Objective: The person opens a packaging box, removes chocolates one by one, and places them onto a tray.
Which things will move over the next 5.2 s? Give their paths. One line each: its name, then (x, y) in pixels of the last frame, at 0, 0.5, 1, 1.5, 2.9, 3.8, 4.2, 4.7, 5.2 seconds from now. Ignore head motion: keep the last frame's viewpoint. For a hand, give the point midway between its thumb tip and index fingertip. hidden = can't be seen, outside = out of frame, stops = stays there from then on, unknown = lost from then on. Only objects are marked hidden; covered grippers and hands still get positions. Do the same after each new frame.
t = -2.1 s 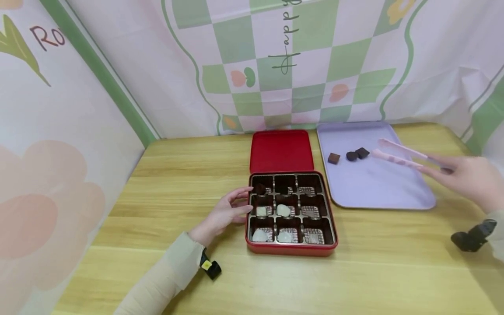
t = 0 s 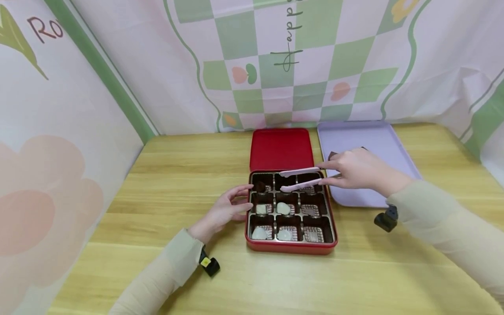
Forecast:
pink tongs: (307, 178) (296, 180) (297, 179) (293, 181) (325, 174) (359, 167) (362, 170) (365, 164) (360, 165)
dark round chocolate: (281, 183) (281, 183) (281, 183) (281, 187) (299, 173) (336, 162) (339, 164) stops
right hand: (328, 175) (318, 177) (321, 177) (319, 175) (346, 177) (385, 171) (387, 173) (391, 170) (385, 171)

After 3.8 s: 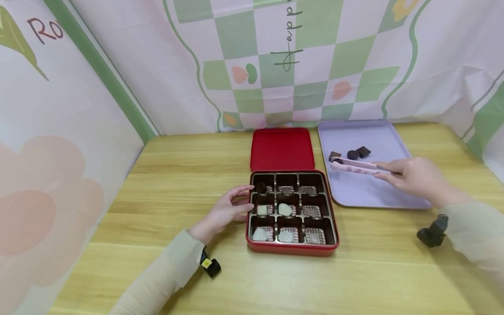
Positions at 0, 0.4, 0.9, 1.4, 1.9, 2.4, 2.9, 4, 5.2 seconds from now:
pink tongs: (360, 167) (363, 170) (366, 164) (361, 165) (339, 175) (322, 190) (310, 199) (297, 203) (309, 197)
right hand: (386, 171) (388, 172) (392, 170) (386, 171) (364, 178) (349, 190) (332, 196) (321, 197) (334, 195)

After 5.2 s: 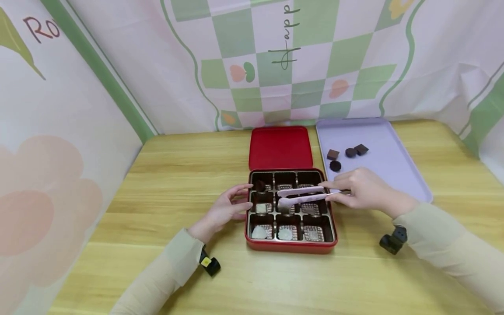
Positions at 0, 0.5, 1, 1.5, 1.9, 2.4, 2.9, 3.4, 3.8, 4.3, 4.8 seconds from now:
pink tongs: (307, 194) (312, 190) (311, 190) (326, 177) (351, 162) (376, 156) (380, 161) (378, 160) (383, 156) (373, 161) (353, 171)
white heart-shaped chocolate: (283, 205) (288, 198) (288, 199) (299, 185) (320, 166) (344, 158) (350, 163) stops
right hand: (332, 193) (339, 189) (339, 189) (357, 179) (382, 166) (406, 162) (407, 166) (406, 166) (412, 164) (399, 167) (379, 174)

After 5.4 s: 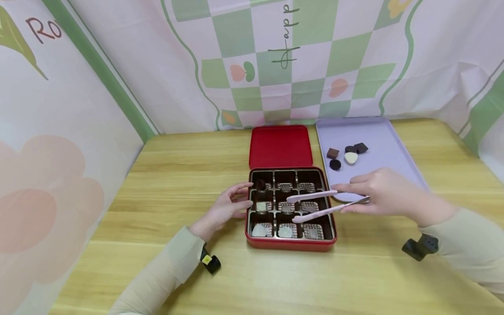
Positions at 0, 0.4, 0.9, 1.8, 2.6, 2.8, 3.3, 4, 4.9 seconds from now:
pink tongs: (324, 203) (315, 213) (306, 218) (299, 223) (304, 208) (306, 202) (318, 189) (357, 168) (393, 162)
white round chocolate: (285, 232) (285, 232) (285, 232) (285, 232) (282, 214) (283, 207) (293, 191) (329, 164) (367, 155)
right hand: (349, 200) (339, 209) (328, 212) (323, 215) (329, 204) (333, 199) (347, 189) (385, 174) (419, 169)

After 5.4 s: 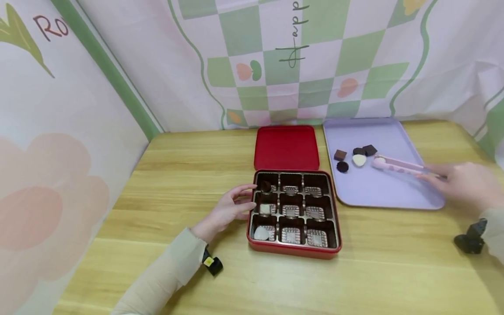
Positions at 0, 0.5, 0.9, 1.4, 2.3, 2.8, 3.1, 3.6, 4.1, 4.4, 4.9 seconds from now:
pink tongs: (405, 167) (405, 159) (400, 155) (374, 159) (308, 176) (291, 175) (280, 177) (274, 183) stops
right hand: (430, 173) (434, 167) (428, 165) (400, 168) (332, 175) (314, 173) (308, 173) (302, 180) (299, 177) stops

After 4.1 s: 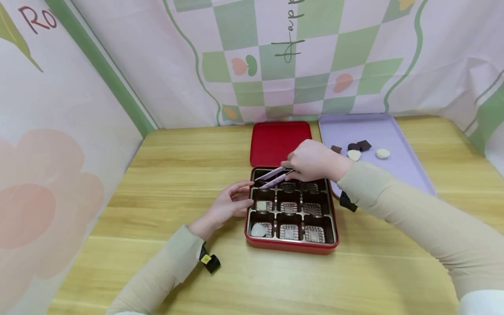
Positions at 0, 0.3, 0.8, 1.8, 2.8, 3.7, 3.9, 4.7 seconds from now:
pink tongs: (272, 178) (272, 177) (272, 177) (294, 167) (365, 168) (364, 175) (366, 172) (343, 162)
brown round chocolate: (260, 183) (259, 183) (260, 183) (272, 172) (340, 166) (337, 175) stops
right hand: (295, 173) (296, 171) (296, 172) (314, 165) (385, 171) (384, 176) (385, 173) (364, 167)

